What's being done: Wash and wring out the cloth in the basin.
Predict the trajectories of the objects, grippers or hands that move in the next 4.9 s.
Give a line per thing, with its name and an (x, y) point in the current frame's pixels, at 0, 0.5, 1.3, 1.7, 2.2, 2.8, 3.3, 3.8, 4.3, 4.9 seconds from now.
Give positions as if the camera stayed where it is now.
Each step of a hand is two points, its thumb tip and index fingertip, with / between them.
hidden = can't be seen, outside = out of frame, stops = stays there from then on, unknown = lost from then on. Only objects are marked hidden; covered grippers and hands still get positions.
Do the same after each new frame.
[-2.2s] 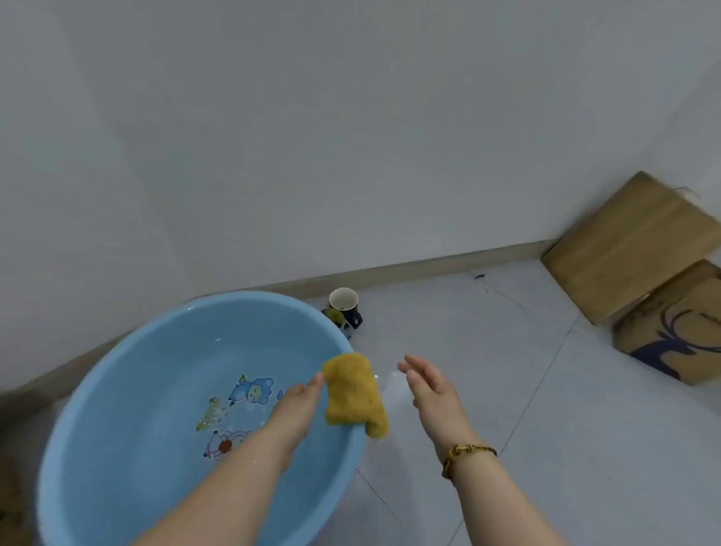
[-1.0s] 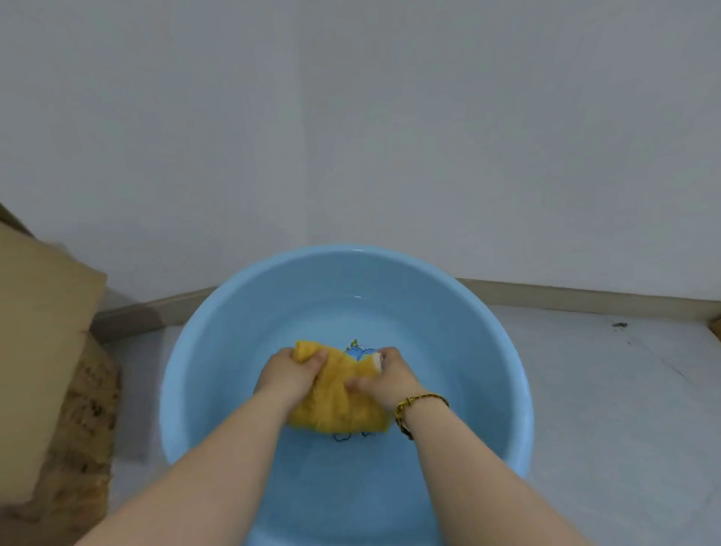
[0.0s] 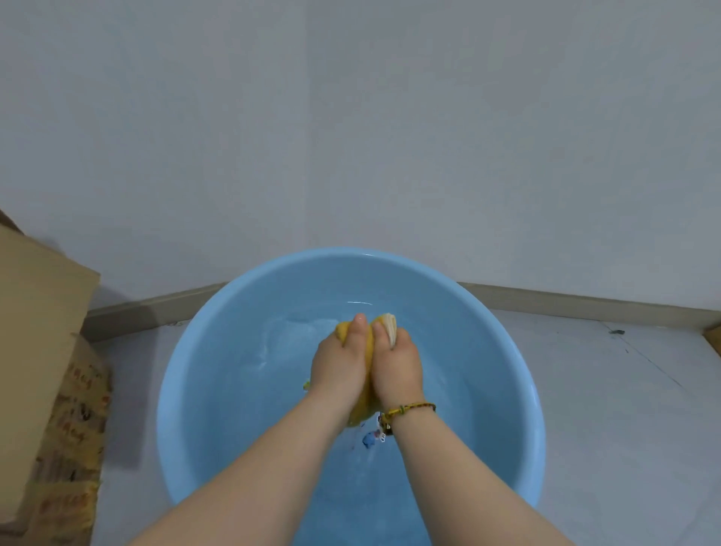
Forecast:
yellow cloth with white trim: (367, 360) (337, 409) (344, 323) (367, 350) (345, 373) (348, 371) (333, 447) (359, 401) (378, 365) (375, 332)
left hand: (349, 308)/(366, 339) (351, 374)/(325, 376) (361, 301)/(370, 319) (360, 302)/(381, 316) (365, 333)/(361, 330) (359, 312)/(363, 355) (373, 447)/(364, 443) (347, 382)/(347, 364) (386, 382)/(371, 318) (371, 350)/(369, 328)
right hand: (372, 317)/(373, 341) (365, 362)/(375, 374) (337, 355)/(335, 337) (321, 376)/(341, 321) (347, 421)/(353, 358) (325, 406)/(326, 387) (371, 413)/(351, 377) (369, 392)/(358, 384) (380, 382)/(376, 332) (366, 341)/(407, 330)

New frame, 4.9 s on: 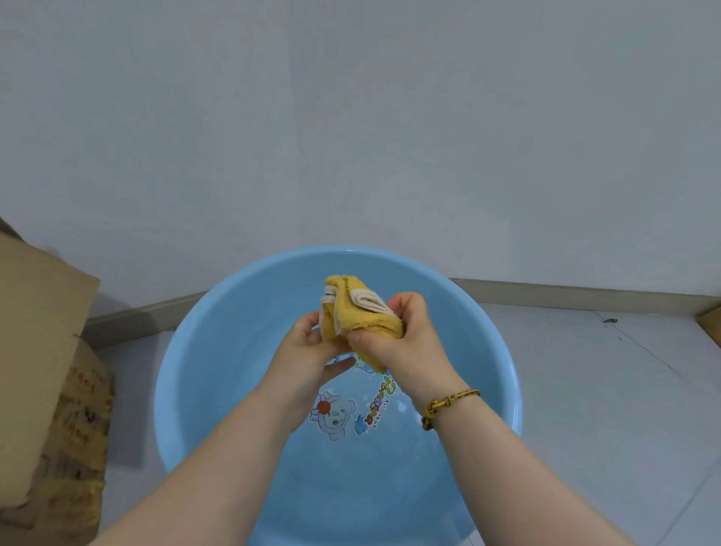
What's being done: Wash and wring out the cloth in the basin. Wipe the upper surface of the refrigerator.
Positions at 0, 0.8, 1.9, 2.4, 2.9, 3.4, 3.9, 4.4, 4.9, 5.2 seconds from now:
yellow cloth with white trim: (355, 315) outside hidden hidden hidden hidden hidden hidden hidden hidden
left hand: (355, 335)/(353, 315) outside unknown
right hand: (348, 324)/(385, 312) outside unknown

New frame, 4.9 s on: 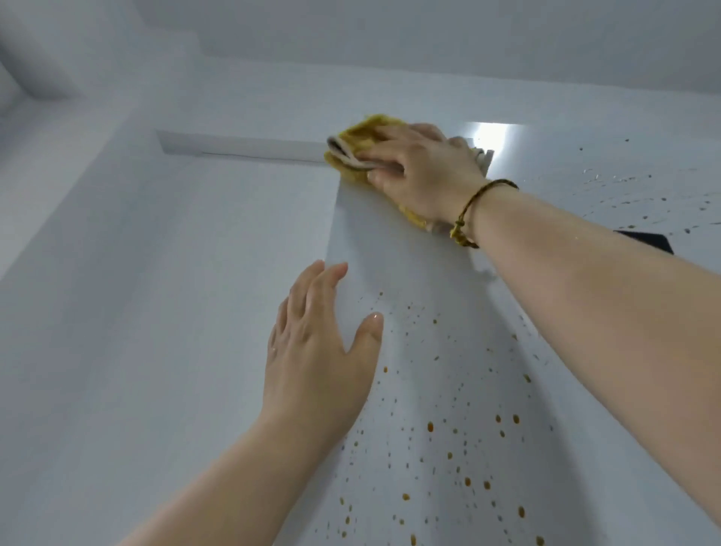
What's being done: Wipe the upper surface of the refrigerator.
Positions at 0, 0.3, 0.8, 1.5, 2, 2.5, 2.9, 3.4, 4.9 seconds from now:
yellow cloth with white trim: (389, 161) (387, 156) (388, 188) (550, 165) (627, 178) (647, 185) (656, 184) (599, 225) outside
left hand: (374, 304)/(343, 244) (375, 303)/(343, 242) (373, 308)/(350, 247) (382, 316)/(367, 261) (635, 312)/(581, 248) (653, 333)/(574, 262) (655, 331)/(582, 263) (720, 351)/(579, 265) outside
right hand: (371, 164)/(356, 147) (354, 166)/(346, 141) (362, 207)/(344, 173) (527, 173)/(515, 143) (615, 189)/(585, 156) (631, 192)/(598, 161) (632, 192)/(605, 155) (601, 237)/(552, 221) outside

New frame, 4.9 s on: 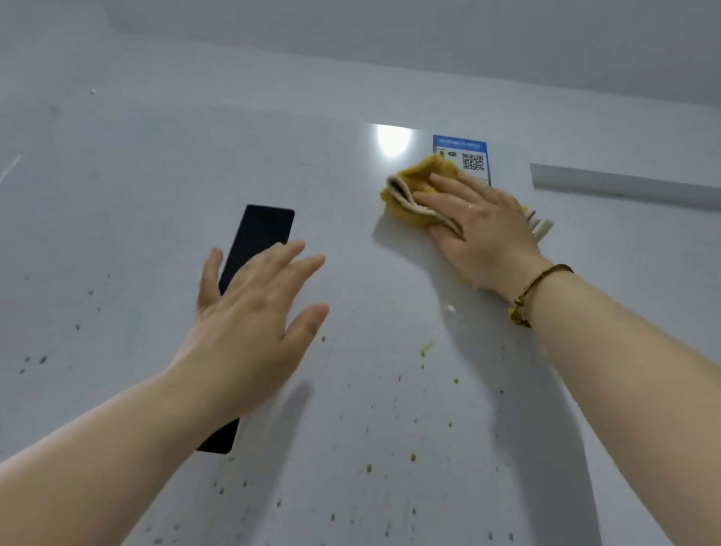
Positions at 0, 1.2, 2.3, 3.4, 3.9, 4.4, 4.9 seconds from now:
yellow cloth with white trim: (448, 207) (506, 159) (535, 272) (449, 311) (372, 312) (324, 389) (426, 404)
left hand: (326, 294)/(328, 228) (443, 342)/(359, 257) (413, 338)/(352, 258) (174, 325)/(188, 258) (112, 395)/(149, 353) (119, 401)/(144, 353) (125, 469)/(152, 420)
right hand: (418, 216)/(402, 186) (486, 173)/(477, 138) (514, 298)/(482, 241) (398, 343)/(388, 286) (323, 340)/(324, 291) (283, 432)/(272, 370) (383, 439)/(376, 370)

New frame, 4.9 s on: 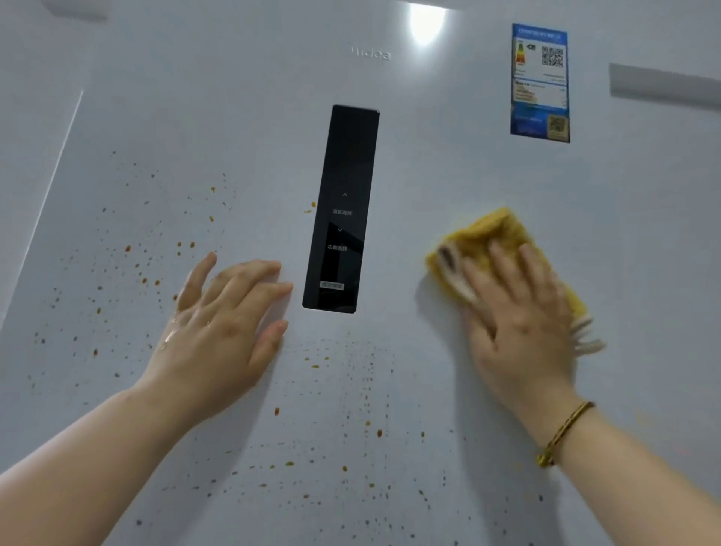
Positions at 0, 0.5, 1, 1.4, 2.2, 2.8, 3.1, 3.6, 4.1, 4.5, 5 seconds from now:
yellow cloth with white trim: (505, 279) (560, 277) (501, 298) (379, 345) (220, 342) (242, 226) (241, 248) (143, 263) (128, 218) (74, 209) (62, 311)
left hand: (283, 320)/(283, 292) (293, 326)/(286, 289) (274, 324)/(284, 295) (205, 286)/(230, 249) (11, 306)/(11, 276) outside/(41, 280) outside/(32, 276) outside/(21, 277) outside/(4, 294) outside/(7, 303) outside
right hand: (467, 305)/(461, 255) (531, 297)/(528, 252) (471, 317)/(458, 276) (353, 368)/(330, 339) (201, 377)/(175, 351) (204, 237)/(227, 193) (192, 246)/(242, 209) (108, 299)/(110, 252) (99, 249)/(104, 220) (39, 237)/(2, 195) (21, 351)/(16, 318)

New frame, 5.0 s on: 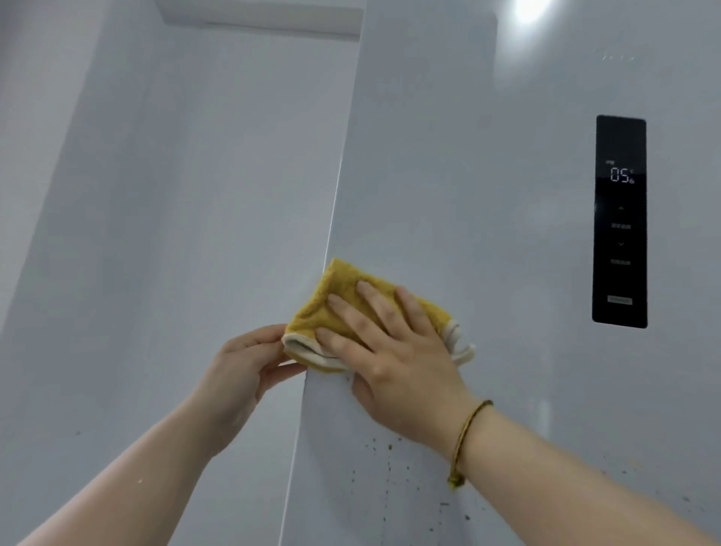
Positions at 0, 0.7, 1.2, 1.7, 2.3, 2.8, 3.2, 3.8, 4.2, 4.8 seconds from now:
yellow cloth with white trim: (370, 321) (416, 336) (427, 346) (455, 357) (564, 357) (674, 410) (694, 501) outside outside outside
left hand: (289, 343)/(324, 335) (284, 334)/(319, 322) (300, 341)/(330, 319) (308, 349)/(331, 312) (442, 385)/(440, 317) (558, 417)/(489, 361) (557, 421)/(487, 378) (718, 472)/(629, 399) outside/(666, 419) outside/(671, 424)
right hand: (352, 357)/(325, 325) (401, 360)/(369, 333) (409, 367)/(383, 340) (437, 378)/(408, 352) (545, 378)/(510, 350) (660, 428)/(617, 409) (688, 519)/(636, 497) outside/(700, 473) outside outside

